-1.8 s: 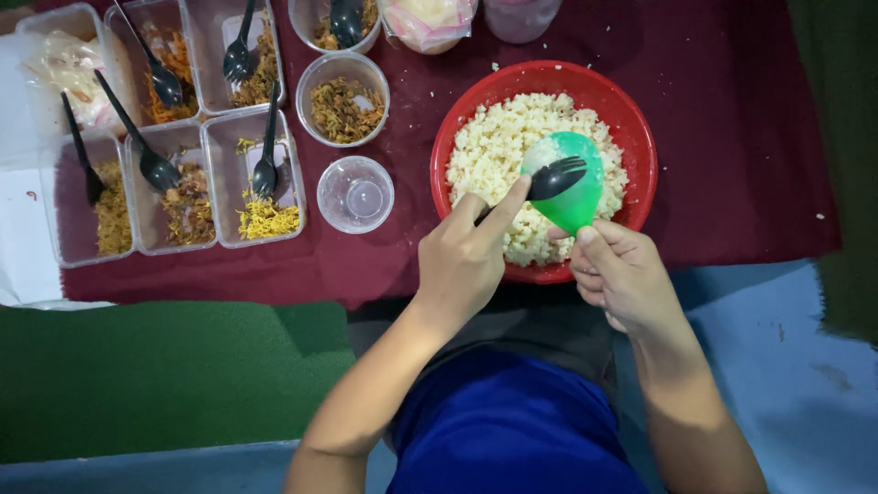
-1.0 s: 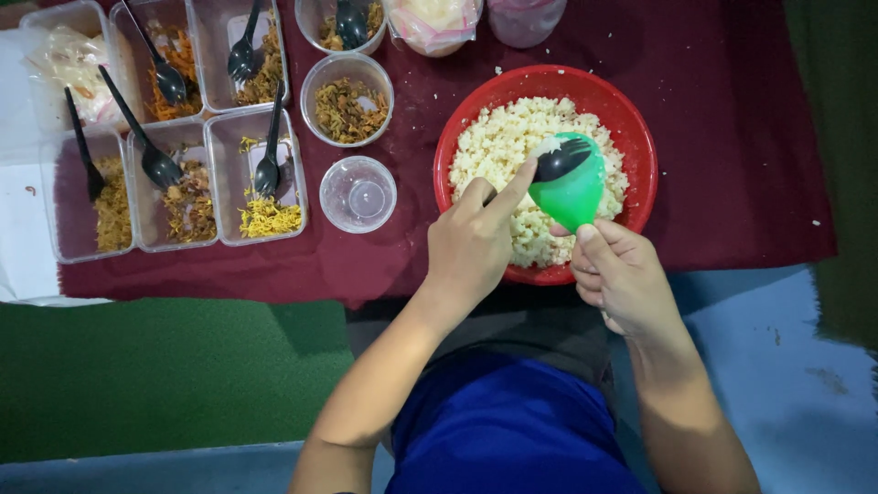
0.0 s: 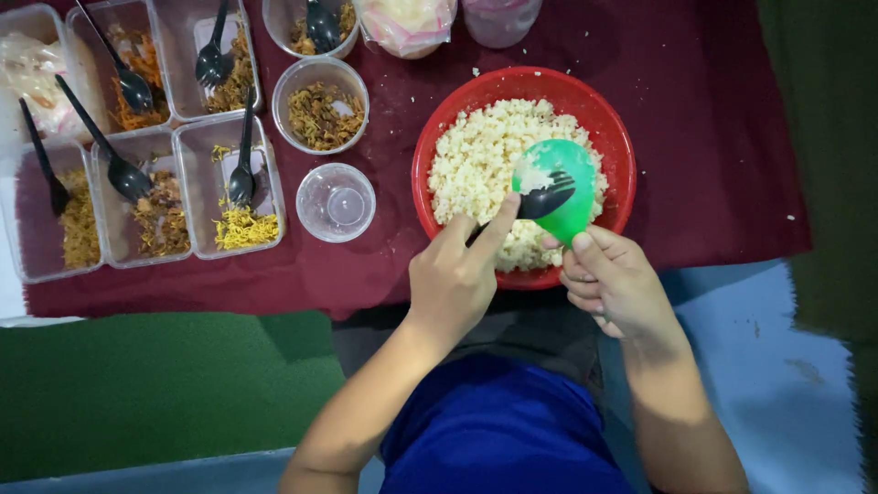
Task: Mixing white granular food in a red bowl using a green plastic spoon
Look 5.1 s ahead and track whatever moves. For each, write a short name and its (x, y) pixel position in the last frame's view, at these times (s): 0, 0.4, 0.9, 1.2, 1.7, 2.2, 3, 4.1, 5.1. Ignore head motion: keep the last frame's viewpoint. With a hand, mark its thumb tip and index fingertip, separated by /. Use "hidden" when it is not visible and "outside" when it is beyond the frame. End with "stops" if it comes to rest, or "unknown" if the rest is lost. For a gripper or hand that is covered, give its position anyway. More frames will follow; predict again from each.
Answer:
green plastic spoon: (568, 214) (567, 208) (570, 212) (574, 209) (573, 208) (566, 206) (575, 188) (570, 188) (575, 194)
black plastic spork: (530, 204) (520, 177) (530, 202) (529, 185) (528, 173) (513, 163) (493, 216) (485, 217) (483, 202)
left hand: (479, 236)/(517, 204) (476, 217)/(506, 179) (488, 237)/(516, 203) (482, 222)/(514, 186) (480, 219)/(513, 174) (470, 217)/(500, 168) (462, 231)/(484, 214) (455, 232)/(471, 219) (442, 216)/(465, 198)
right hand: (576, 235)/(558, 251) (580, 232)/(557, 246) (584, 234)/(560, 246) (591, 233)/(564, 247) (588, 230)/(564, 242) (583, 228)/(559, 240) (586, 214)/(590, 257) (586, 219)/(585, 216) (590, 219)/(602, 184)

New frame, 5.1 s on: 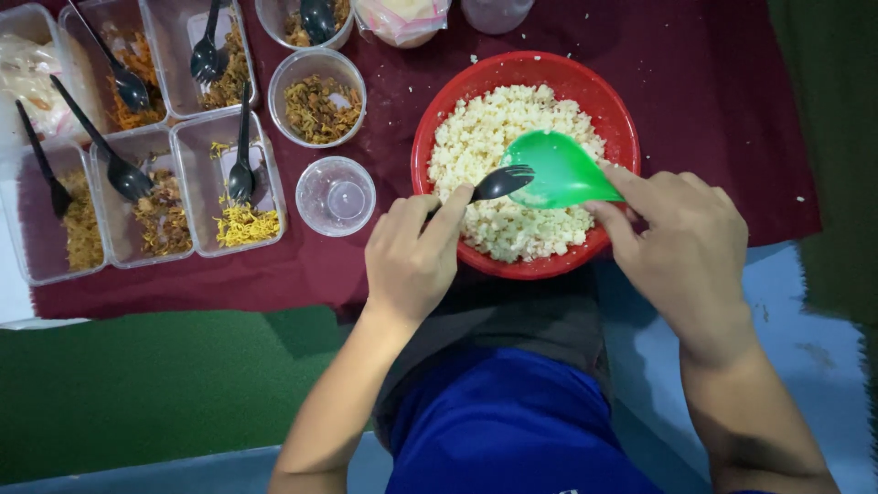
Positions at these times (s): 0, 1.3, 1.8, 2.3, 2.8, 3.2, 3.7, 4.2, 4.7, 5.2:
green plastic spoon: (576, 180) (564, 156) (596, 141) (565, 170) (597, 150) (610, 143) (639, 146) (638, 158) (614, 159) (575, 190)
black plastic spork: (483, 189) (496, 154) (485, 168) (422, 153) (411, 134) (425, 144) (437, 88) (433, 94) (291, 109) (293, 111)
red bowl of white granular food: (525, 165) (525, 165) (525, 165) (525, 165) (529, 166) (538, 170) (547, 168) stops
left hand: (441, 204)/(464, 186) (477, 182)/(484, 166) (471, 190)/(480, 171) (415, 193)/(410, 157) (408, 168)/(412, 159) (423, 180)/(419, 163) (427, 117)/(428, 97) (419, 126)/(419, 100) (261, 129)/(277, 119) (454, 206)/(444, 196)
right hand: (592, 204)/(604, 169) (571, 176)/(585, 150) (595, 161)/(617, 137) (594, 194)/(591, 181) (609, 181)/(620, 163) (621, 176)/(633, 152) (659, 175)/(664, 142) (658, 188)/(669, 152) (640, 186)/(645, 149) (610, 212)/(597, 201)

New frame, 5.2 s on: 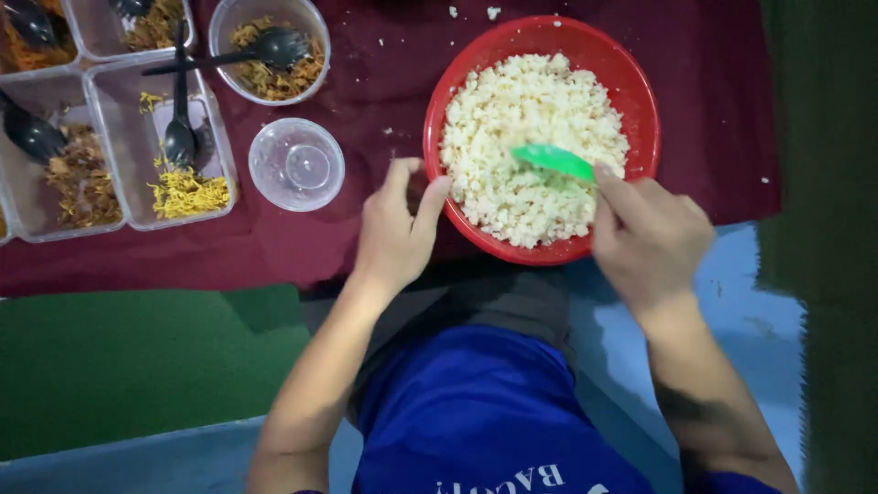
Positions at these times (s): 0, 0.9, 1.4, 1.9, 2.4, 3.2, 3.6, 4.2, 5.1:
green plastic spoon: (571, 165) (537, 167) (588, 113) (576, 106) (596, 85) (567, 111) (525, 136) (506, 145) (593, 133)
left hand: (446, 179)/(432, 167) (437, 161)/(433, 188) (442, 164)/(437, 182) (441, 164)/(430, 187) (439, 165)/(427, 192) (435, 165)/(426, 191) (434, 164)/(435, 190) (452, 176)/(435, 189) (445, 171)/(439, 184)
right hand: (605, 189)/(594, 178) (580, 191)/(562, 190) (612, 143)/(610, 122) (610, 139)/(601, 108) (622, 111)/(623, 86) (610, 136)/(591, 125) (570, 164)/(561, 170) (569, 167)/(524, 142) (649, 147)/(617, 125)

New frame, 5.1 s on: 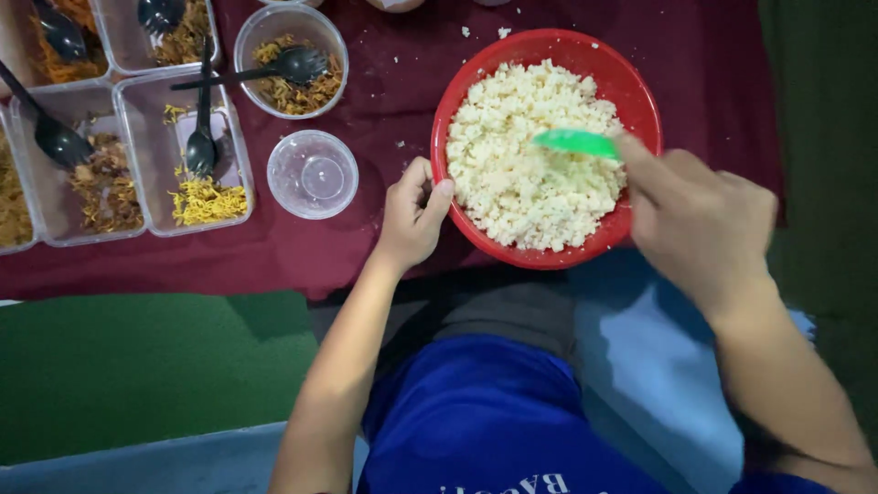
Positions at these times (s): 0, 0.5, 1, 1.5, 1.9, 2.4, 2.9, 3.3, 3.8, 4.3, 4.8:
green plastic spoon: (594, 145) (561, 185) (593, 113) (630, 94) (593, 87) (569, 121) (556, 165) (544, 183) (539, 180) (546, 192) (630, 120)
right hand: (649, 160)/(617, 138) (620, 217)/(582, 179) (627, 155)/(612, 103) (660, 137)/(662, 86) (620, 132)/(617, 79) (631, 161)/(594, 118) (619, 196)/(576, 157) (593, 211)/(565, 172) (590, 216)/(559, 170) (593, 223)/(564, 180) (653, 157)/(665, 105)

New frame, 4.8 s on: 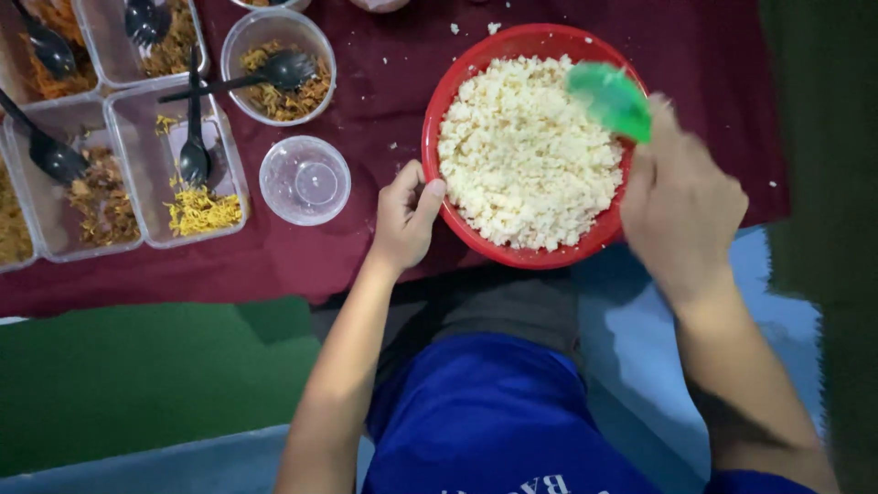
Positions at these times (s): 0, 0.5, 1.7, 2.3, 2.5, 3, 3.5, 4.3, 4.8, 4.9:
green plastic spoon: (624, 113) (633, 113) (670, 75) (655, 133) (620, 122) (638, 78) (574, 94) (505, 39) (508, 97) (504, 114)
red bowl of white granular food: (538, 145) (542, 147) (565, 112) (554, 120) (554, 120) (544, 129) (479, 134) stops
left hand: (438, 181)/(433, 199) (439, 180)/(429, 198) (481, 182)/(464, 190) (354, 222)/(296, 212) (452, 240)/(428, 205) (463, 175)/(444, 197) (381, 173)/(379, 186) (417, 213)/(391, 206) (446, 239)/(393, 206) (446, 239)/(391, 207)
right hand: (649, 150)/(660, 96) (649, 150)/(660, 136) (674, 113)/(682, 108) (678, 168)/(685, 123) (639, 175)/(649, 118) (657, 111)/(656, 71) (596, 126)/(591, 84) (546, 64)/(526, 32) (543, 116)/(528, 100) (551, 136)/(518, 107)

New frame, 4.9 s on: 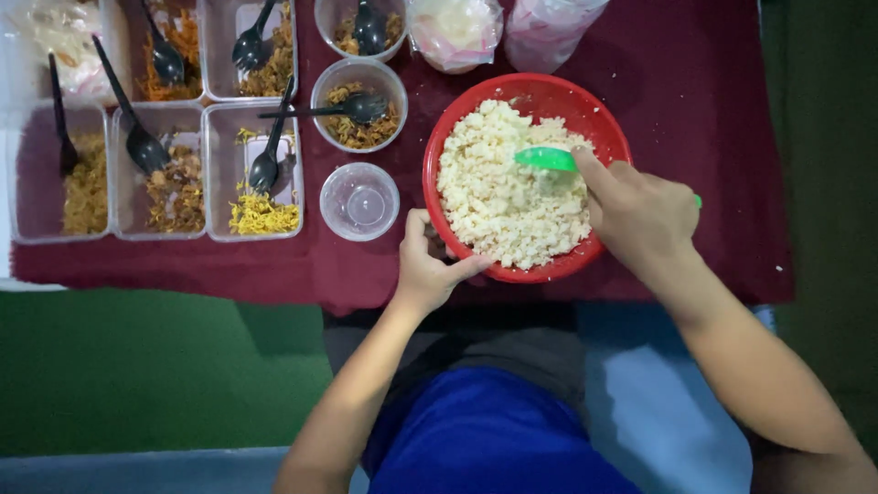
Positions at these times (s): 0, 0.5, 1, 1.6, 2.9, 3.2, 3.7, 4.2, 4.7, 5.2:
green plastic spoon: (560, 161) (569, 128) (566, 152) (557, 173) (572, 149) (586, 189) (583, 190) (537, 202) (546, 201) (538, 186)
left hand: (489, 264)/(441, 228) (508, 287)/(439, 218) stops
right hand: (599, 185)/(574, 156) (583, 141)/(582, 144) (591, 173)/(581, 152) (575, 192)/(571, 161) (614, 180)/(590, 136) (618, 223)/(601, 182) (611, 222)/(601, 178) (572, 242)/(552, 191) (580, 238)/(564, 192) (571, 220)/(550, 183)

